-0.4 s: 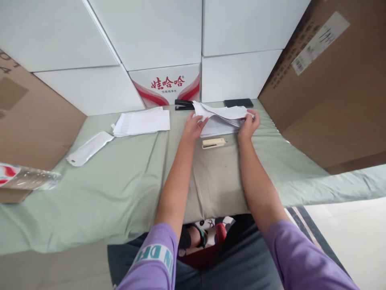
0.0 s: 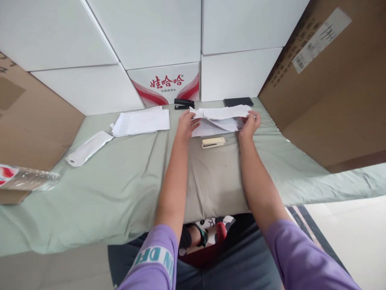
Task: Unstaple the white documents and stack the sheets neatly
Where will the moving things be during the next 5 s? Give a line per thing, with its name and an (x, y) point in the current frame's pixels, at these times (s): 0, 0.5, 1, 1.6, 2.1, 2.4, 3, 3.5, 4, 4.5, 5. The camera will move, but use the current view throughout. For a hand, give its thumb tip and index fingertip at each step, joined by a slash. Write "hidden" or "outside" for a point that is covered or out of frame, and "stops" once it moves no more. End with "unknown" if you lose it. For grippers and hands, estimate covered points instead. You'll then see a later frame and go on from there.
bunch of white printed sheets: (220, 116) (219, 118) (220, 114) (211, 120) (214, 108) (212, 117) (209, 123) (209, 121) (210, 121) (207, 116) (177, 101)
left hand: (196, 114)/(194, 110) (196, 128)/(190, 121) (200, 126)/(199, 123) unknown
right hand: (251, 110)/(249, 113) (260, 109)/(254, 110) (248, 108)/(248, 111) (227, 117)/(227, 118) (234, 109)/(235, 103) (228, 113)/(231, 106) (223, 126)/(222, 117) (219, 129)/(218, 119) (218, 128)/(218, 118) (216, 124)/(216, 119) (200, 109)/(202, 113)

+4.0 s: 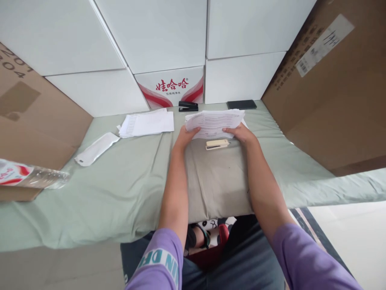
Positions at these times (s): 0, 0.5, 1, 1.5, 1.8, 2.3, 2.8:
bunch of white printed sheets: (214, 123) (211, 119) (183, 105) (156, 117) (145, 122) stops
left hand: (201, 126)/(198, 124) (198, 126)/(194, 127) (165, 123)/(174, 127) (163, 131)/(175, 134) (173, 133)/(178, 142) (172, 136)/(171, 135) (157, 126)/(160, 128)
right hand: (222, 130)/(221, 121) (220, 126)/(220, 121) (205, 112)/(207, 115) unknown

